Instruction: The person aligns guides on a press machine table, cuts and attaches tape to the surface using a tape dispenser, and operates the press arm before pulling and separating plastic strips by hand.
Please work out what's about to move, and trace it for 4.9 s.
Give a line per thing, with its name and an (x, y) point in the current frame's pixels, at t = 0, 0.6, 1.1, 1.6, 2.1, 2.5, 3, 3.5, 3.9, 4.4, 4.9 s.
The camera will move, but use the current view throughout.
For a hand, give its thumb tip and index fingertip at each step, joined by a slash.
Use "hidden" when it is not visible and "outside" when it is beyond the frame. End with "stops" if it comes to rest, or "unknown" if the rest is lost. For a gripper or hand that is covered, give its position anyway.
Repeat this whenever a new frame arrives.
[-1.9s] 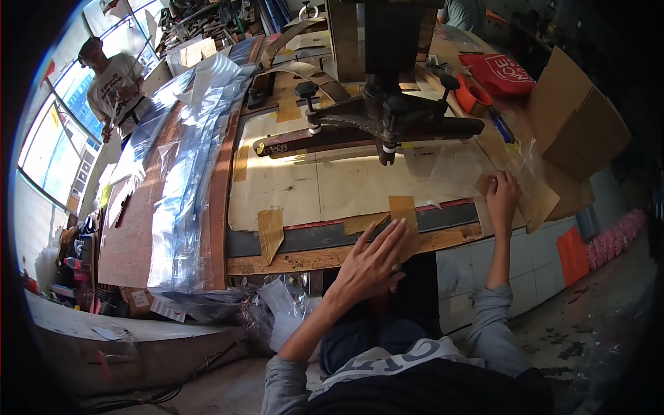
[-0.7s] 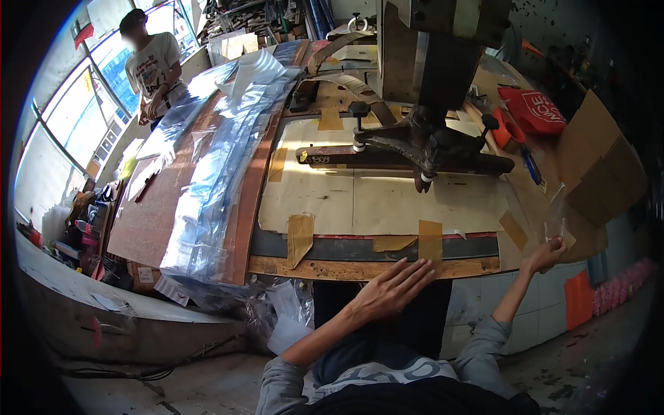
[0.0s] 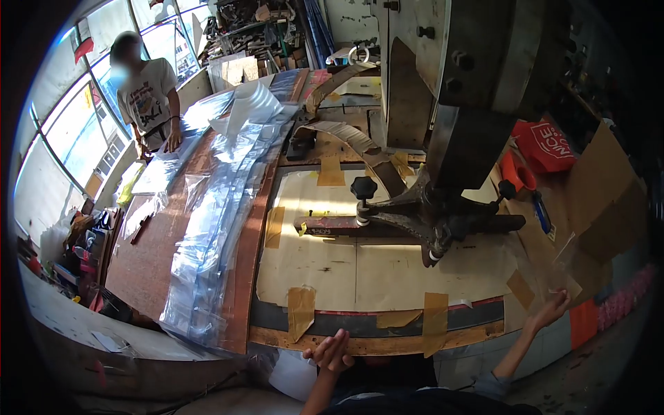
long clear plastic sleeve: (545, 270) (555, 269) (554, 266) (552, 262) (548, 263) (547, 260) (549, 257) (531, 293) (482, 351) (495, 360) (491, 342)
left hand: (347, 354)/(346, 334) (341, 357)/(335, 338) (343, 357)/(330, 332) (340, 354)/(332, 332) (290, 349)/(283, 328) (288, 340)/(284, 319) (280, 341)/(278, 320) (307, 342)/(304, 326) (451, 383)/(468, 367) (433, 387)/(440, 383) (427, 385)/(432, 381)
right hand: (565, 293)/(560, 289) (562, 291)/(558, 288) (556, 287)/(552, 286) (552, 283)/(551, 281) (553, 281)/(552, 280) (553, 282)/(551, 282) (547, 279)/(551, 275) (520, 309)/(522, 309) (482, 389)/(487, 387) (547, 309)/(552, 296) (553, 280)/(581, 263)

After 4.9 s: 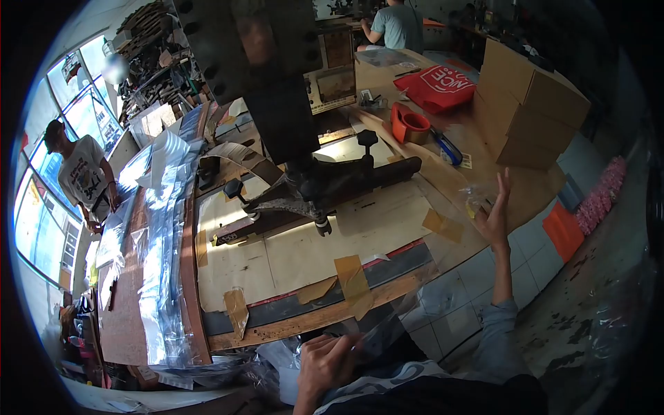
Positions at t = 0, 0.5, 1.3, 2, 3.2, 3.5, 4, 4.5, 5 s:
long clear plastic sleeve: (415, 285) (381, 287) (324, 336) (356, 335) (397, 254) (351, 244) (348, 241) (348, 227) (347, 227)
left hand: (355, 344)/(357, 339) (253, 360)/(251, 355) (320, 378)/(330, 361) (228, 362)/(228, 360) (249, 280)/(252, 276) (265, 263)/(263, 253) (302, 292)/(284, 265) (295, 269)/(283, 248) (300, 270)/(281, 254)
right hand: (476, 203)/(500, 174) (480, 185)/(482, 186) (355, 369)/(319, 333) (515, 243)/(518, 228) (563, 157)/(561, 154) (406, 228)/(407, 212) (425, 218)/(425, 195) (419, 202)/(420, 188) (422, 202)/(426, 192)

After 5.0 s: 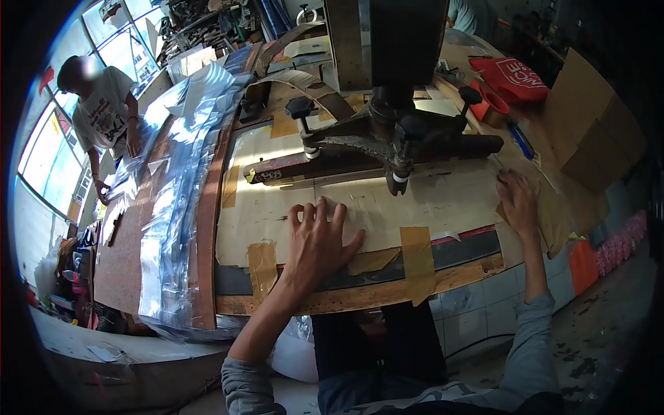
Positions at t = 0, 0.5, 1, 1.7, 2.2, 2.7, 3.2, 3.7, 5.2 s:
left hand: (357, 233)/(337, 208) (354, 224)/(329, 191) (350, 224)/(328, 196) (348, 222)/(324, 194) (347, 223)/(322, 194) (347, 224)/(323, 193) (347, 227)/(330, 196) (336, 243)/(321, 212) (342, 259)/(330, 239)
right hand: (499, 186)/(502, 177) (494, 184)/(498, 168) (493, 180)/(492, 171) (493, 181)/(494, 178) (497, 179)/(495, 171) (500, 182)/(496, 170) (500, 181)/(502, 180) (486, 200)/(492, 181) (493, 221)/(491, 217)

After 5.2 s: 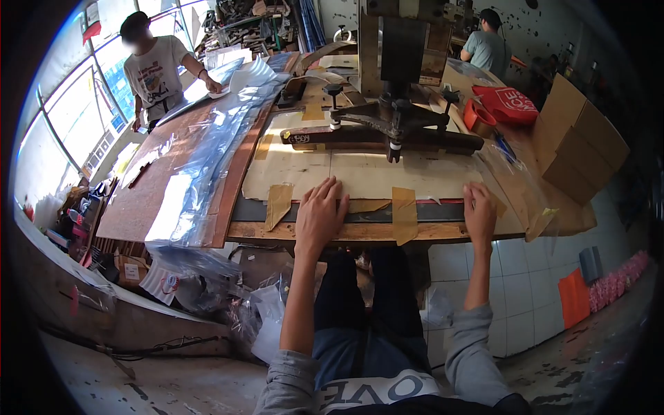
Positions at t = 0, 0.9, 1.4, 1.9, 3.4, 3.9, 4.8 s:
long clear plastic sleeve: (415, 163) (415, 163) (415, 163) (415, 163) (415, 163) (415, 163) (400, 152)
left hand: (345, 197)/(338, 183) (375, 223)/(377, 207) (376, 223)/(376, 207) (376, 224)/(377, 208) (374, 223)/(377, 208) (378, 229)/(378, 209) (326, 166)/(326, 155)
right hand: (467, 189)/(467, 188) (405, 230)/(404, 213) (406, 229)/(404, 213) (406, 230)/(405, 213) (406, 230)/(404, 213) (415, 215)/(412, 209) (452, 171)/(449, 159)

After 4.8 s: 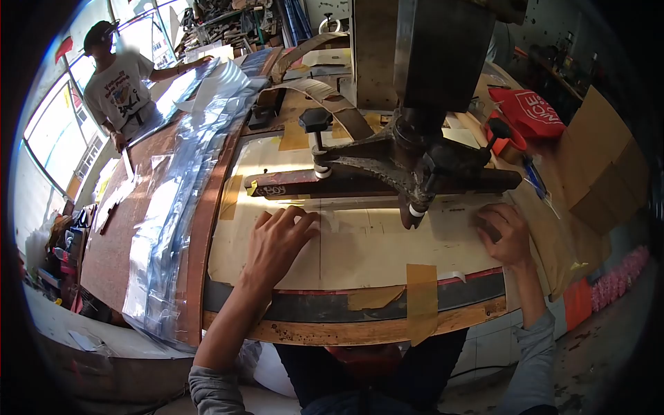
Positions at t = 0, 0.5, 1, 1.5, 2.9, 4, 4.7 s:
long clear plastic sleeve: (420, 216) (413, 213) (415, 213) (417, 219) (434, 223) (418, 230) (410, 242)
left hand: (315, 234)/(313, 219) (304, 220)/(309, 212) (310, 227)/(312, 225) (313, 233)/(311, 236) (313, 251)/(312, 257) (303, 262)/(301, 261) (329, 264)/(330, 230)
right hand: (483, 230)/(482, 216) (479, 227)/(477, 217) (471, 231)/(475, 209) (473, 229)/(476, 218) (485, 223)/(487, 214) (481, 242)/(478, 238) (468, 249)/(473, 236)

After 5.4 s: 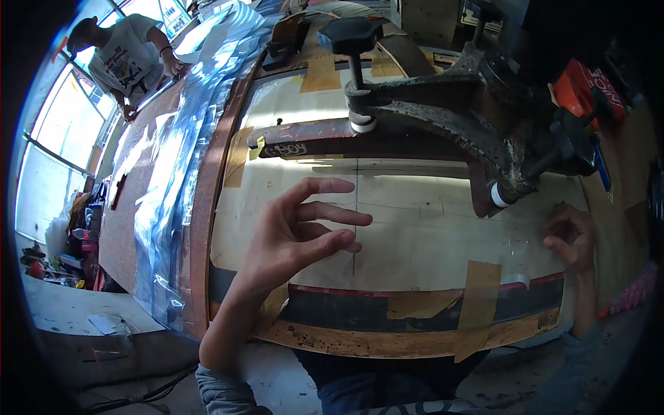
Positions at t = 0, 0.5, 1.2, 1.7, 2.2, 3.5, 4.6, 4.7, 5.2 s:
long clear plastic sleeve: (462, 239) (461, 238) (460, 237) (479, 237) (482, 227) (604, 234) hidden hidden hidden
left hand: (359, 239)/(348, 188) (356, 244)/(349, 221) (349, 232)/(343, 228) (321, 235)/(314, 234) (304, 231)/(305, 225) (135, 165)/(132, 177) unknown
right hand: (545, 244)/(550, 229) (547, 244)/(551, 232) (541, 250)/(548, 237) (552, 253)/(553, 230) (559, 243)/(558, 234) unknown

